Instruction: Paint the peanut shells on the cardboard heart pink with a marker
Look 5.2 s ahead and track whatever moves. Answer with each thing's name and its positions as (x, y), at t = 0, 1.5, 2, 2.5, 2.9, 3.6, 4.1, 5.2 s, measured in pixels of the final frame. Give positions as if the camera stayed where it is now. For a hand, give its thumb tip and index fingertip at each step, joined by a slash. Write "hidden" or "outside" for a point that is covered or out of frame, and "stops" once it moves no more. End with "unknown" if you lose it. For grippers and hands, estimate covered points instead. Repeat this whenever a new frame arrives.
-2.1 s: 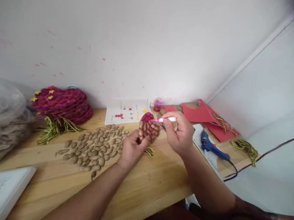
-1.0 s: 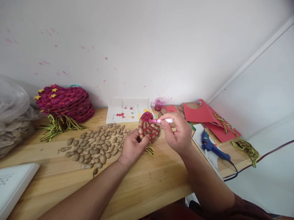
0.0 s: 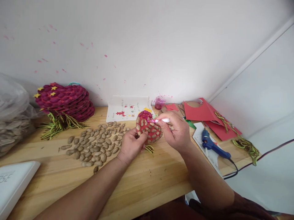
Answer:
red cardboard heart with peanut shells: (149, 127) (149, 128) (149, 128) (149, 128) (149, 128) (149, 128) (150, 128) (154, 129)
white marker with pink tip: (160, 120) (162, 118) (162, 118) (161, 120) (161, 120) (161, 119) (164, 117) (169, 114)
right hand: (160, 120)/(157, 121) (163, 118)/(159, 119) (163, 118)/(160, 119) (162, 119)/(159, 121) (161, 119)/(159, 121) (162, 119)/(160, 120) (167, 115)/(164, 116) (173, 113)/(169, 112)

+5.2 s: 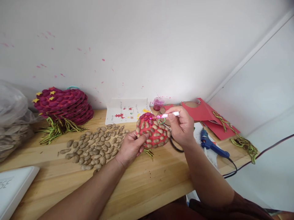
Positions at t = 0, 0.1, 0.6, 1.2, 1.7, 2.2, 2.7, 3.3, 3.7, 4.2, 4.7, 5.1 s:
red cardboard heart with peanut shells: (153, 131) (152, 130) (152, 130) (151, 130) (151, 130) (150, 129) (151, 129) (151, 128) (150, 126) stops

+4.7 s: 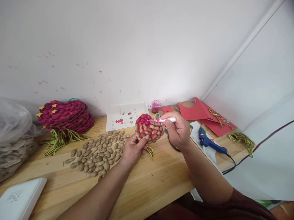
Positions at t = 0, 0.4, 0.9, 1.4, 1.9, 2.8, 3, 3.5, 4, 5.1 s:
white marker with pink tip: (164, 120) (164, 119) (164, 121) (163, 121) (162, 122) (164, 117) (171, 106) (158, 100) (158, 99) (169, 100)
right hand: (167, 120)/(162, 119) (167, 120)/(163, 119) (166, 120)/(162, 120) (165, 121)/(161, 120) (164, 121)/(160, 122) (167, 117)/(163, 116) (174, 102)/(170, 104) (157, 100)/(158, 102) (158, 98)/(159, 101) (174, 94)/(169, 99)

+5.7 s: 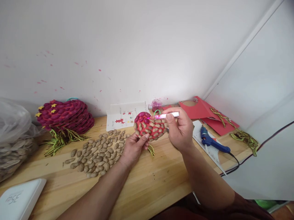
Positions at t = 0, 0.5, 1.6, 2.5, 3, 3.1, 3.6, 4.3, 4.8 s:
white marker with pink tip: (165, 116) (164, 116) (164, 116) (162, 118) (160, 119) (160, 119) (161, 119) (161, 120) (163, 117)
right hand: (169, 114)/(165, 113) (168, 115)/(163, 115) (167, 116)/(163, 115) (164, 118)/(160, 117) (162, 118)/(158, 119) (162, 119)/(159, 119) (164, 118)/(160, 117) (163, 119)/(160, 119) (166, 116)/(161, 116)

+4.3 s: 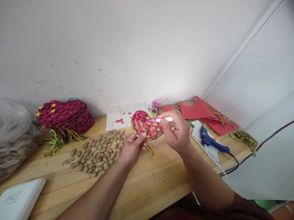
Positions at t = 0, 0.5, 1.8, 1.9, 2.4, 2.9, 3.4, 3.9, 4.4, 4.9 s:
white marker with pink tip: (161, 120) (162, 117) (158, 120) (157, 120) (156, 120) (157, 120) (156, 119) (158, 119) (164, 114) (166, 114)
right hand: (163, 119)/(159, 119) (165, 116)/(161, 116) (159, 118)/(156, 119) (158, 119)/(155, 120) (157, 120)/(154, 121) (157, 120)/(155, 121) (158, 119)/(154, 120) (158, 118)/(155, 119) (167, 114)/(164, 113) (169, 112)/(165, 112)

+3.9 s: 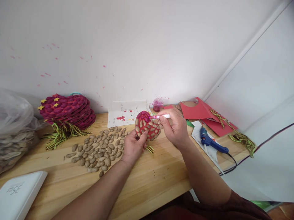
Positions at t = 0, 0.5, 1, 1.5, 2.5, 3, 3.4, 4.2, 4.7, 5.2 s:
white marker with pink tip: (160, 117) (167, 113) (169, 112) (169, 112) (172, 113) (172, 114) (170, 114) (171, 115) (170, 116) (166, 119)
right hand: (161, 116)/(158, 117) (170, 112)/(166, 112) (172, 111)/(168, 110) (173, 111)/(169, 111) (176, 111)/(171, 111) (176, 113)/(171, 112) (175, 113)/(171, 113) (175, 115)/(170, 114) (175, 115)/(169, 114) (169, 118)/(165, 118)

